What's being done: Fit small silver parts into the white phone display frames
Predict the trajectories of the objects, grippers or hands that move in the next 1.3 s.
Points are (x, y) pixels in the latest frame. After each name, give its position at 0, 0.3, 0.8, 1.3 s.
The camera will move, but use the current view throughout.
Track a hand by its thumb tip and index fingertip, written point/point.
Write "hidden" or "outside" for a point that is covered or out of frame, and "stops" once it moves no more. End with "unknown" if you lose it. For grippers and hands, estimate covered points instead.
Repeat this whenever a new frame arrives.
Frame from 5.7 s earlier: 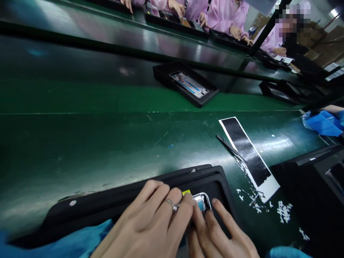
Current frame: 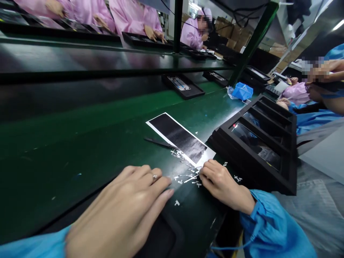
left hand: (169, 189)/(170, 193) (183, 175)/(180, 182) (199, 173)/(198, 180) (184, 177)/(189, 183)
right hand: (199, 176)/(203, 181) (198, 190)/(196, 192) (203, 169)/(201, 178) (210, 168)/(210, 176)

